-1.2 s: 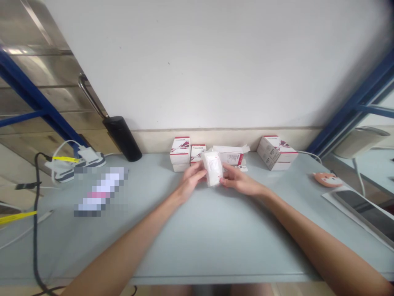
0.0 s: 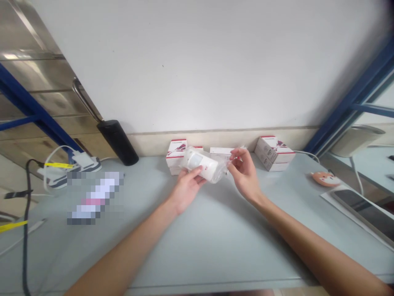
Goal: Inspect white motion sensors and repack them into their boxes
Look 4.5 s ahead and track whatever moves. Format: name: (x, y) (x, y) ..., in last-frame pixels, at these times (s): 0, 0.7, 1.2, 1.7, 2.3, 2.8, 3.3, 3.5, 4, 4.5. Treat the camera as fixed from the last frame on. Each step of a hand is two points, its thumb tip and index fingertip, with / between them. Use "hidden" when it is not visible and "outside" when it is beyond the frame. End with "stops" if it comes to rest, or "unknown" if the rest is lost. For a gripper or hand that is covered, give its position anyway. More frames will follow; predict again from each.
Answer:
white motion sensor in clear bag: (202, 165) (193, 161) (210, 165) (210, 175) (210, 167) (201, 172) (227, 144) (258, 132) (234, 140) (212, 154)
red and white sensor box: (222, 154) (222, 154) (222, 154) (222, 154) (222, 154) (222, 154) (222, 154) (266, 156) (251, 175) (218, 179)
left hand: (203, 166)/(200, 155) (201, 163)/(195, 152) (211, 179)/(197, 151) (207, 172)/(206, 164) (212, 174)/(209, 173) (192, 158)/(199, 171) (212, 134)/(214, 146) (242, 155)/(237, 146) (215, 165)/(206, 145) (204, 172)/(201, 156)
right hand: (229, 162)/(232, 155) (222, 162)/(222, 158) (224, 162)/(226, 161) (225, 163)/(227, 164) unknown

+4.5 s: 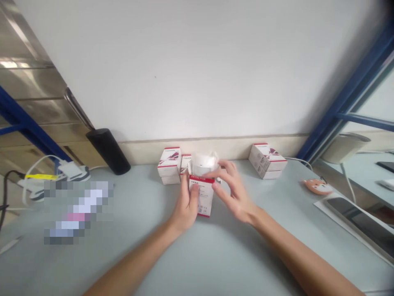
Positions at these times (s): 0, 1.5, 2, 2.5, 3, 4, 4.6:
white motion sensor in clear bag: (203, 165) (203, 186) (204, 191) (202, 191) (205, 190) (198, 181) hidden
red and white sensor box: (203, 196) (203, 189) (206, 194) (204, 194) (209, 194) (200, 187) (206, 182)
small white mounting bracket: hidden hidden hidden hidden hidden (223, 183) (217, 178)
left hand: (196, 183)/(194, 166) (205, 199)/(199, 200) (203, 201)/(198, 206) (203, 203)/(199, 201) (203, 202)/(196, 202) (201, 192)/(189, 183) (202, 190)/(203, 177)
right hand: (212, 186)/(204, 176) (213, 185)/(208, 184) (216, 189)/(211, 196) (215, 191)/(206, 195) (227, 184)/(216, 185) (226, 182)/(220, 183) (234, 176)/(211, 164)

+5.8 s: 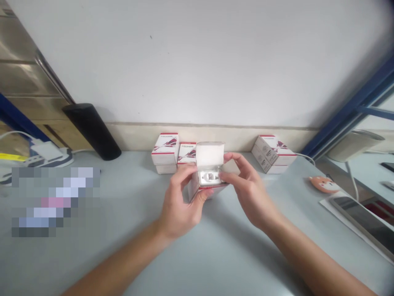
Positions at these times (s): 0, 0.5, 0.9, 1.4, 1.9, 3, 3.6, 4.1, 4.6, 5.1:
red and white sensor box: (208, 181) (211, 189) (210, 190) (210, 189) (202, 176) (185, 147) (188, 145) stops
red and white sensor box: (273, 150) (273, 150) (273, 150) (273, 150) (273, 150) (273, 150) (273, 147) (217, 172) (219, 183) (222, 187)
left hand: (209, 189)/(196, 167) (209, 188)/(195, 164) (207, 188)/(209, 175) (208, 187)/(202, 167) (185, 166)/(181, 162) (156, 148)/(162, 146) (157, 150)/(161, 150) (205, 173)/(192, 160) (215, 191)/(215, 164) (216, 202)/(229, 197)
right hand: (221, 174)/(224, 160) (219, 174)/(224, 160) (219, 168)/(210, 153) (216, 176)/(207, 172) (204, 196)/(210, 151) (183, 158)/(177, 147) (271, 151)/(279, 141) (240, 165)/(227, 169) (220, 195)/(220, 170) (254, 164)/(235, 172)

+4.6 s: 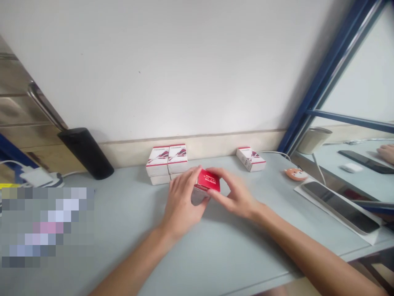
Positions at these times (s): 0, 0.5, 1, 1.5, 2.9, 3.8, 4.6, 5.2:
red and white sensor box: (206, 183) (210, 186) (206, 185) (209, 181) (205, 177) (199, 171) (202, 189) (197, 181)
left hand: (205, 191)/(200, 167) (206, 201)/(216, 193) (205, 197)/(204, 166) (196, 192)/(211, 173) (196, 187)/(206, 165) (195, 185)/(199, 161) (200, 197)/(213, 175) (203, 193)/(203, 166)
right hand: (208, 192)/(206, 171) (232, 163)/(220, 172) (229, 178)/(216, 178) (212, 185)/(205, 182) (212, 189)/(211, 187) (230, 165)/(227, 164) (213, 186)/(211, 187) (243, 156)/(241, 155)

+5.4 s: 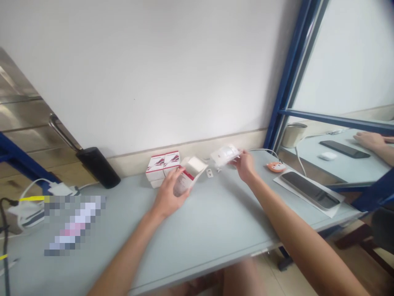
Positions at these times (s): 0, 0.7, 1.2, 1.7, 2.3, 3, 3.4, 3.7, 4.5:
red and white sensor box: (187, 177) (206, 157) (196, 160) stops
white motion sensor with antenna: (224, 155) (229, 152) (199, 181) (196, 182) (191, 189) (194, 193) (196, 197) stops
clear plastic bag: (227, 155) (232, 152) (201, 174) (210, 145) (199, 156) stops
left hand: (188, 187)/(184, 169) (204, 168)/(211, 153) (197, 182)/(202, 184) (196, 183)/(201, 185) (186, 181)/(198, 181) (189, 187)/(200, 194) (192, 188)/(202, 198) (192, 189)/(204, 198) (190, 189)/(205, 196)
right hand: (235, 152)/(235, 151) (241, 151)/(242, 150) (209, 167)/(209, 168) (223, 129)/(221, 132) (193, 167)/(195, 173) (221, 144)/(218, 150) (234, 136)/(232, 142) (231, 137)/(231, 144) (235, 136)/(237, 144)

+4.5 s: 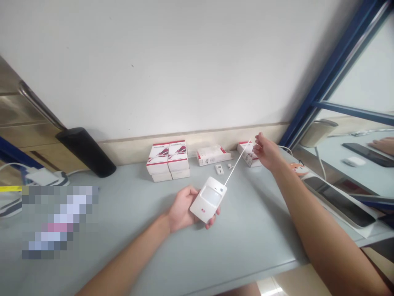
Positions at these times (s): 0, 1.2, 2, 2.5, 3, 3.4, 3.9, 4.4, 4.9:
white motion sensor with antenna: (208, 200) (197, 188) (196, 188) (194, 185) (196, 185) (198, 188) (200, 189) (198, 188) (196, 186)
clear plastic bag: (212, 150) (212, 150) (218, 152) (224, 151) (218, 154) (215, 158) (215, 159) (216, 159) (213, 158)
left hand: (202, 191)/(219, 200) (193, 184)/(205, 185) (192, 184)/(203, 184) (189, 183)/(200, 181) (191, 184)/(203, 182) (192, 184)/(205, 184) (194, 182)/(200, 168) (194, 182)/(197, 167) (191, 181)/(195, 165)
right hand: (257, 129)/(256, 138) (219, 155)/(217, 156) (232, 146)/(237, 142) (237, 144)/(236, 144) (230, 144)/(230, 145) (229, 144)/(230, 145) (230, 147)/(232, 146) (233, 148)/(234, 144) (228, 150)/(229, 147)

